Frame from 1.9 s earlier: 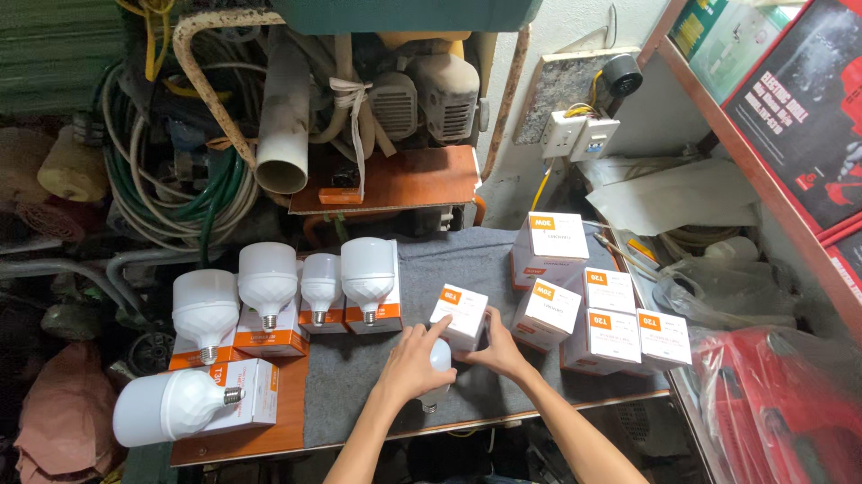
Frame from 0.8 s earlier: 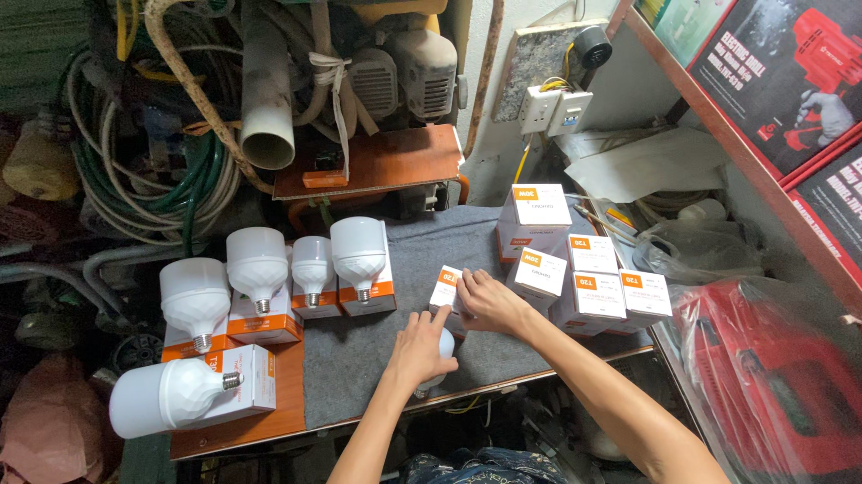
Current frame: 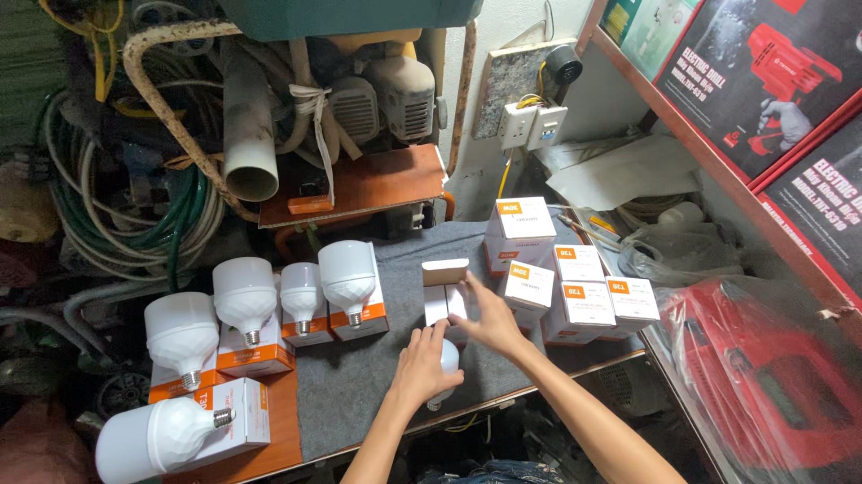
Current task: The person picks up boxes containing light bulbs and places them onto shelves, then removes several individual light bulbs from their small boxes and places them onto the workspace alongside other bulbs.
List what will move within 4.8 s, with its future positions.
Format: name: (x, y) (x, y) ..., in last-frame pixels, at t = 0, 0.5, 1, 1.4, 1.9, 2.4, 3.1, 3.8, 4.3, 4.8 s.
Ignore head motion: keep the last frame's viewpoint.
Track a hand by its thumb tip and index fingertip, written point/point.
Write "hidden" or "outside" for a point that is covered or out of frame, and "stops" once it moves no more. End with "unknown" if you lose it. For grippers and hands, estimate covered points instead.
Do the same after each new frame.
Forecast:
medium white LED bulb: (444, 360) (437, 335) (437, 283) (429, 289) hidden hidden hidden hidden hidden hidden
small white and orange bulb box: (446, 301) (454, 300) (449, 310) (444, 307) (435, 296) (440, 302) (441, 298) (438, 293) (439, 298) (483, 285)
left hand: (460, 376)/(446, 324) (455, 349)/(435, 319) (459, 290)/(441, 258) (449, 302)/(439, 270) (456, 317)/(443, 301) (417, 297)/(413, 269) (444, 311)/(445, 299) (437, 306)/(450, 287) (436, 300)/(434, 291) (477, 301)/(462, 282)
right hand: (455, 318)/(472, 272) (473, 315)/(473, 290) (464, 312)/(468, 311) (460, 312)/(471, 316) (463, 315)/(463, 298) (464, 324)/(457, 302) (477, 306)/(474, 296) (462, 295)/(462, 274) (457, 303)/(466, 281) (501, 291)/(509, 277)

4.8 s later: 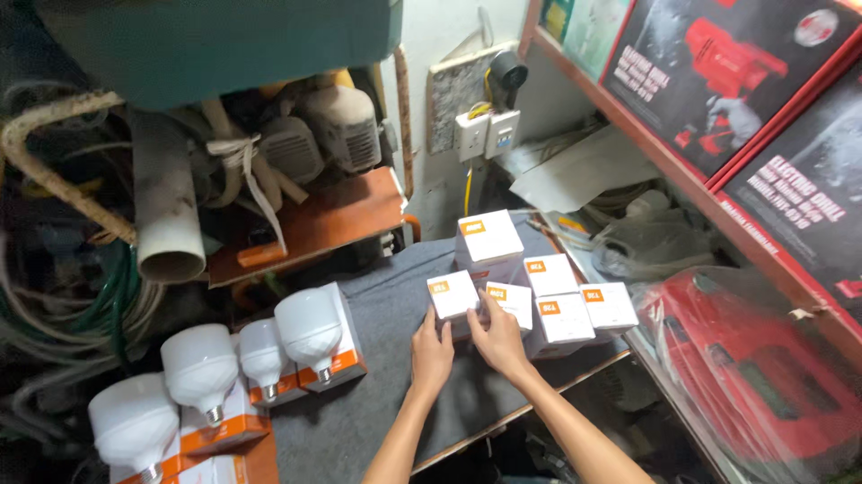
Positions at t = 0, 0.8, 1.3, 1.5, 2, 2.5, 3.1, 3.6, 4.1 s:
large white LED bulb: (310, 329) (296, 312) (328, 297) (347, 326) (338, 393) (341, 446) (326, 474) (331, 466) (334, 468)
white and orange T30 bulb box: (331, 360) (331, 360) (331, 360) (331, 360) (331, 360) (331, 360) (331, 360) (313, 381) (314, 381)
left hand: (447, 322)/(430, 302) (319, 298)/(264, 270) (356, 313)/(295, 277) (362, 325)/(304, 278) (357, 399)/(308, 334) (362, 482)/(315, 380) outside/(303, 424) outside/(307, 419) outside/(310, 419)
right hand: (470, 311)/(478, 293) (353, 381)/(343, 338) (365, 400)/(342, 353) (372, 410)/(347, 370) (396, 414)/(381, 393) (370, 361)/(371, 342) (356, 393)/(352, 374) (341, 400)/(316, 361) (347, 403)/(322, 360)

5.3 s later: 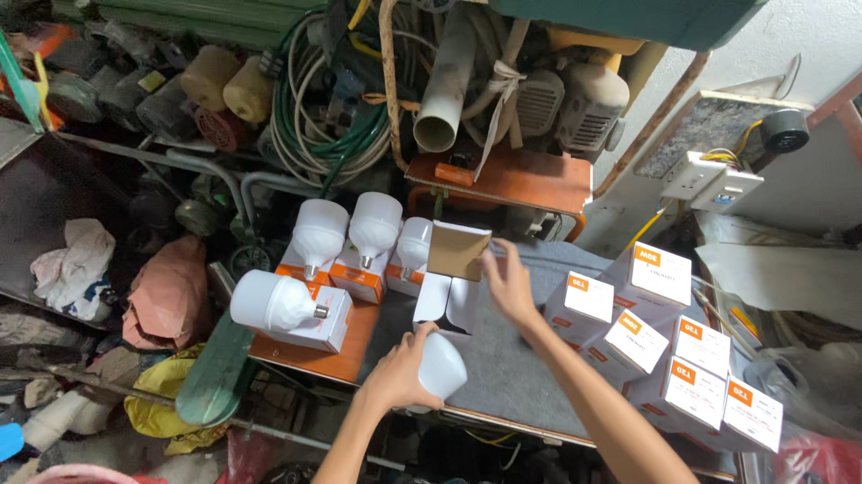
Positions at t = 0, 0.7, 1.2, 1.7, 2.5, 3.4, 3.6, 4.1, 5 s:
large white LED bulb: (436, 367) (431, 276) (474, 264) (452, 285) (442, 295) (435, 301) hidden hidden hidden
white and orange T30 bulb box: (451, 289) (459, 315) (459, 320) (449, 308) (451, 311) (446, 301) (448, 302) (460, 304) (488, 304)
left hand: (438, 409)/(433, 327) (444, 307)/(407, 245) (490, 299)/(448, 240) (464, 315)/(437, 267) (457, 317)/(443, 284) (425, 289)/(425, 250) (446, 306)/(405, 245) (460, 320)/(462, 299) (485, 309)/(454, 271)
right hand: (484, 255)/(493, 240) (478, 301)/(482, 289) (480, 304)/(479, 303) (482, 298)/(475, 307) (477, 302)/(475, 312) (467, 323)/(465, 298) (463, 324)/(474, 296) (475, 320)/(477, 313) (501, 330)/(507, 313)

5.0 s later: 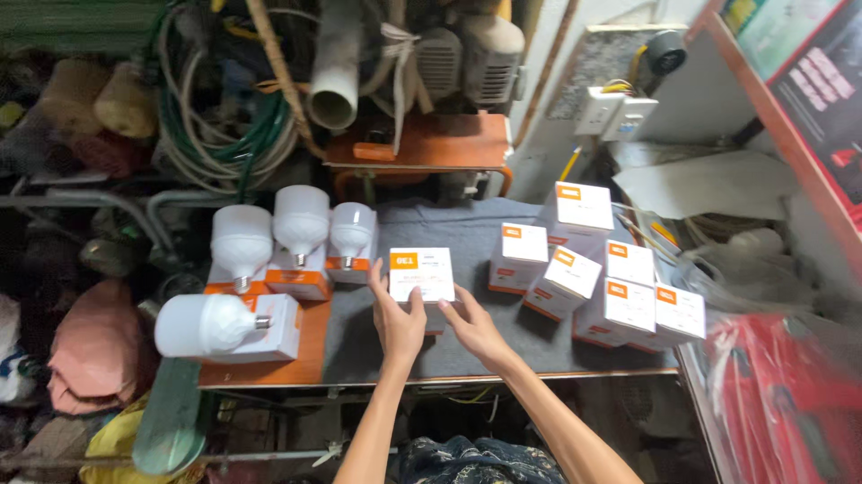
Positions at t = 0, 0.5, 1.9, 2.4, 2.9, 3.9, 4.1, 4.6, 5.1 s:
white and orange T30 bulb box: (420, 282) (551, 296) (561, 305) stops
extra-large white LED bulb: (206, 325) (206, 325) (206, 325) (235, 332) (243, 332) (412, 344) (436, 334) (435, 333) (429, 337)
large white and orange bulb box: (265, 332) (265, 332) (265, 332) (292, 334) (303, 333) (431, 272) (450, 269) (456, 273) (454, 277)
left hand: (418, 288)/(379, 259) (546, 305)/(514, 265) (273, 332)/(259, 332) (234, 315)/(186, 352) (240, 323)/(236, 327) (427, 359)/(394, 276) (451, 350)/(423, 263) (450, 350)/(424, 270) (445, 356)/(422, 271)
right hand: (439, 304)/(444, 286) (565, 324)/(565, 311) (342, 333)/(337, 308) (307, 362)/(322, 296) (322, 361)/(319, 300) (456, 282)/(417, 253) (475, 278)/(435, 259) (469, 283)/(432, 263) (464, 282)/(430, 266)

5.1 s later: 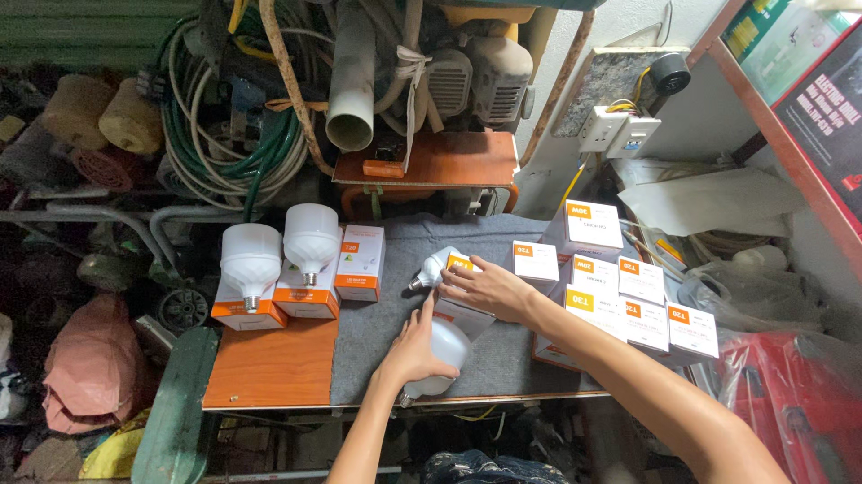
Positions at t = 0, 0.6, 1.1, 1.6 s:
left hand: (453, 376)/(432, 287) (449, 376)/(431, 290) (434, 375)/(423, 297) (440, 379)/(436, 307)
right hand: (474, 300)/(440, 282) (483, 290)/(442, 278) (501, 305)/(445, 265) (486, 254)/(497, 250)

